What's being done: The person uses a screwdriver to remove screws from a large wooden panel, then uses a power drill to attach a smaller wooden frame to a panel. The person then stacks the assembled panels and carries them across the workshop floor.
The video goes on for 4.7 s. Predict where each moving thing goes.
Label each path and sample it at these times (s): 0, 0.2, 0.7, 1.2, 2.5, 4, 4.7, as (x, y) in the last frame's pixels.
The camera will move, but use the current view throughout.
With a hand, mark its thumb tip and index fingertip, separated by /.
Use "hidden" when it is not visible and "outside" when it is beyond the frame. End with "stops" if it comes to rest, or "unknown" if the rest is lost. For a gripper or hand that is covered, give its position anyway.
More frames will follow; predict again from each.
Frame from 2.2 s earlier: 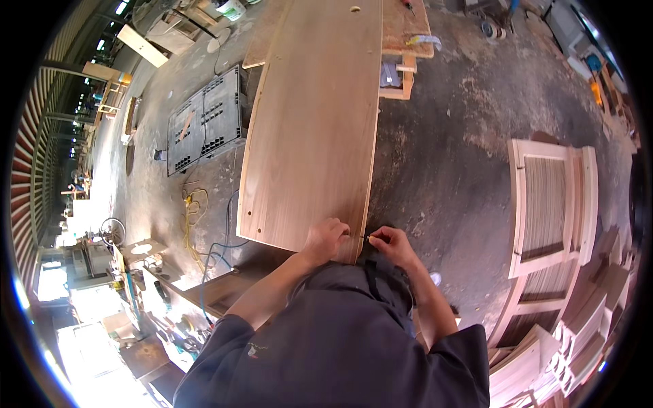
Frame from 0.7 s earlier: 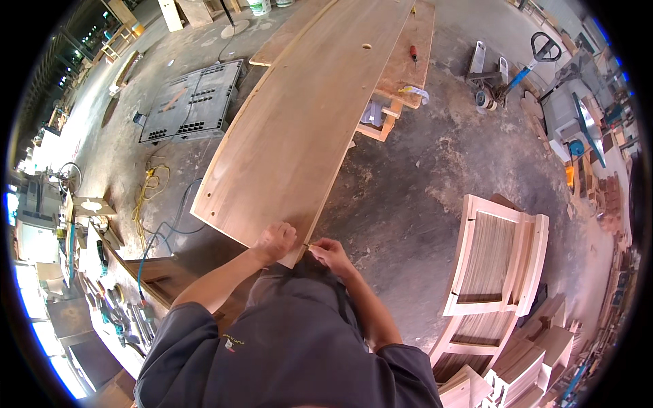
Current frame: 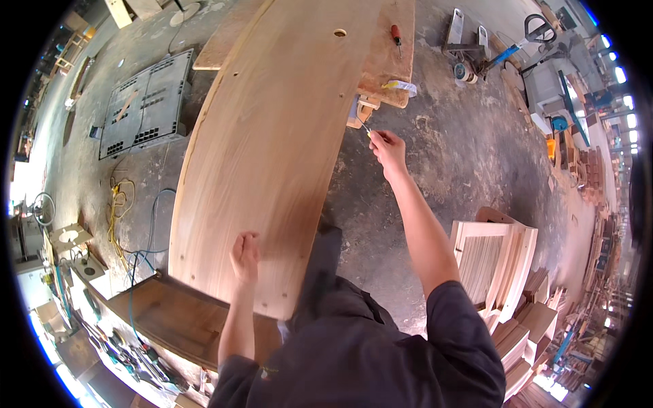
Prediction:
small yellow-handled screwdriver: (368, 132) (361, 116) (359, 115) (347, 114) (425, 66) (384, 16) (379, 14)
left hand: (249, 236)/(255, 239) (241, 241)/(248, 240) (252, 218)/(256, 214) (333, 111)/(326, 97) (302, 78)/(310, 80) (366, 15)/(353, 9) (363, 9)/(359, 9)
right hand: (371, 132)/(370, 135) (363, 117)/(362, 121) (362, 114)/(363, 118) (349, 114)/(349, 118) (426, 66)/(424, 69) (386, 14)/(386, 19) (380, 14)/(382, 17)

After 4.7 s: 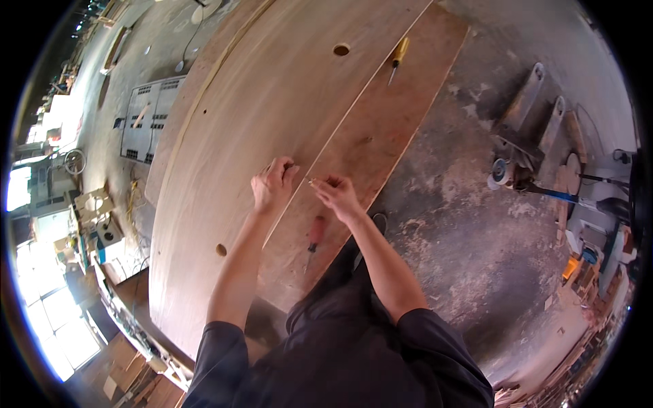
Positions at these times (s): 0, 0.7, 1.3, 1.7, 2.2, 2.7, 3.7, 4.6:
small yellow-handled screwdriver: (314, 184) (444, 165) (504, 52) outside outside outside outside outside
handful of metal screws and fittings: hidden hidden (460, 71) outside hidden hidden outside hidden
left hand: (293, 168)/(289, 165) (296, 193)/(301, 197) (453, 61)/(457, 61) outside outside outside outside outside
right hand: (317, 181)/(319, 188) (446, 157)/(445, 161) (507, 53)/(504, 55) outside outside outside outside outside

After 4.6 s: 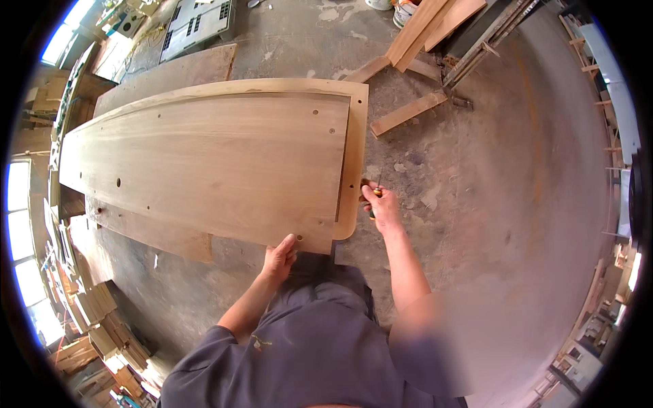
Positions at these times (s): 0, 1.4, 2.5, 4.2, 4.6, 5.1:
small yellow-handled screwdriver: (377, 193) (378, 228) (368, 225) (362, 222) (400, 157) (379, 150)
handful of metal screws and fittings: hidden hidden (341, 235) hidden (337, 218) (346, 217)
left hand: (290, 233)/(288, 241) (343, 231)/(324, 219) (349, 229)/(342, 222) (346, 224)/(336, 224) (332, 201)/(336, 205) (366, 148)/(347, 137)
right hand: (365, 188)/(363, 181) (385, 231)/(378, 229) (370, 225)/(372, 227) (365, 225)/(362, 224) (404, 159)/(398, 165) (383, 148)/(383, 155)

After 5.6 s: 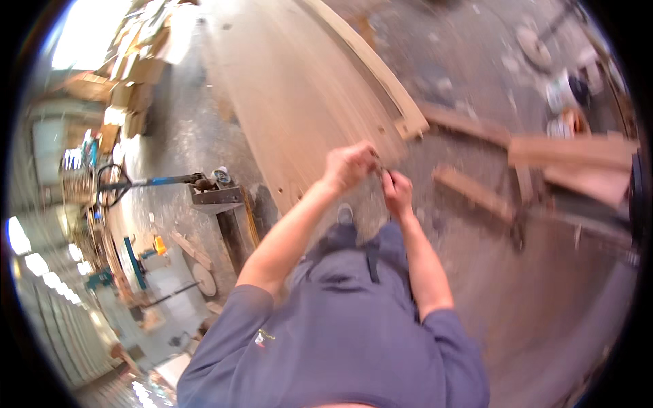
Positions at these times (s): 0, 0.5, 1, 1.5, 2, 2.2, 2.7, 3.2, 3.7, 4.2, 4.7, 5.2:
small yellow-handled screwdriver: (385, 172) (406, 213) (281, 188) (225, 132) (209, 38) (206, 37) (201, 34) (197, 31) (217, 57) (223, 62) (225, 70) (209, 52)
handful of metal screws and fittings: (300, 191) (303, 198) (236, 245) (196, 209) (162, 169) (159, 140) (160, 71) hidden hidden hidden hidden hidden
wooden cart with plywood top: (219, 87) (219, 87) (219, 87) (219, 87) (219, 87) (219, 87) (219, 87) (219, 87) (253, 37) (250, 34) (247, 36) (235, 24)
left hand: (377, 163)/(374, 150) (301, 180)/(305, 187) (231, 234)/(235, 228) (193, 201)/(196, 199) (162, 164)/(163, 160) (159, 136)/(161, 133) (161, 65)/(162, 66) (189, 25)/(190, 27) (208, 17)/(210, 21) (212, 15)/(213, 20) (218, 17)/(219, 22) (221, 18)/(224, 21)
right hand: (387, 173)/(383, 173) (404, 213)/(401, 216) (278, 188)/(282, 191) (221, 136)/(224, 135) (204, 45)/(210, 39) (218, 30)/(222, 24) (197, 37)/(200, 38) (195, 31)/(196, 36) (228, 46)/(222, 51) (235, 48)/(229, 54) (236, 59)/(230, 65) (217, 40)/(219, 44)

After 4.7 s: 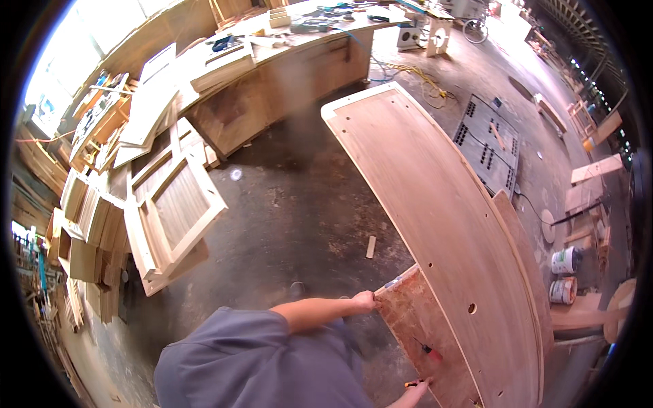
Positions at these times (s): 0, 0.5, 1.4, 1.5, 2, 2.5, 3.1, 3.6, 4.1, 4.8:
small yellow-handled screwdriver: (412, 384) (423, 386) (416, 138) (417, 136) (424, 82) (455, 106) (471, 78) hidden hidden (423, 40)
handful of metal screws and fittings: hidden hidden (333, 112) (335, 98) (352, 63) (408, 42) (419, 33) (407, 14) hidden hidden
wooden cart with plywood top: (426, 337) (436, 345) outside stops
left hand: (381, 304)/(372, 304) (395, 311)/(389, 309) (343, 105)/(344, 108) (343, 93)/(346, 95) (357, 59)/(361, 61) (410, 40)/(412, 42) (415, 31)/(420, 30) (403, 9)/(407, 14) (427, 22)/(429, 23) (425, 40)/(422, 40)
right hand: (436, 376)/(424, 380) (447, 379)/(441, 378) (413, 144)/(422, 140) (415, 142)/(424, 139) (424, 88)/(427, 89) (453, 109)/(451, 110) (470, 80)/(470, 80) (464, 63)/(464, 63) (457, 53)/(457, 53) (420, 40)/(418, 40)

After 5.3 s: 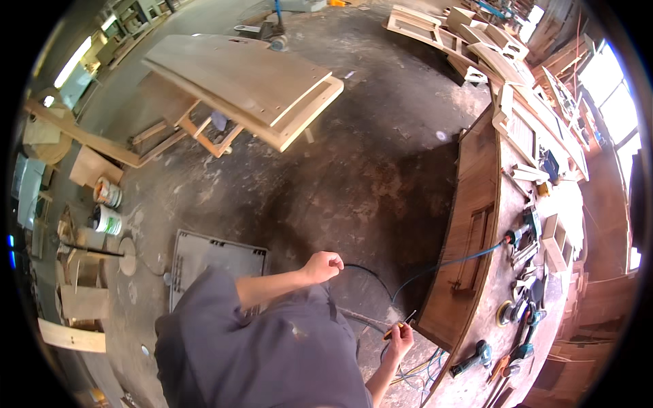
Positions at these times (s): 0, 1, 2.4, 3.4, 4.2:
small yellow-handled screwdriver: (398, 326) (509, 207) stops
small wooden frame with inset panel: (518, 124) (518, 124) (513, 125) (504, 130) (501, 131)
left hand: (335, 269)/(339, 266) (390, 144)/(391, 143) (504, 110)/(507, 110) (502, 133)/(501, 135) (501, 126)/(501, 128)
right hand: (395, 325)/(397, 322) (504, 209)/(507, 208) (507, 140)/(510, 139) (529, 170)/(530, 166) (526, 159)/(524, 161)

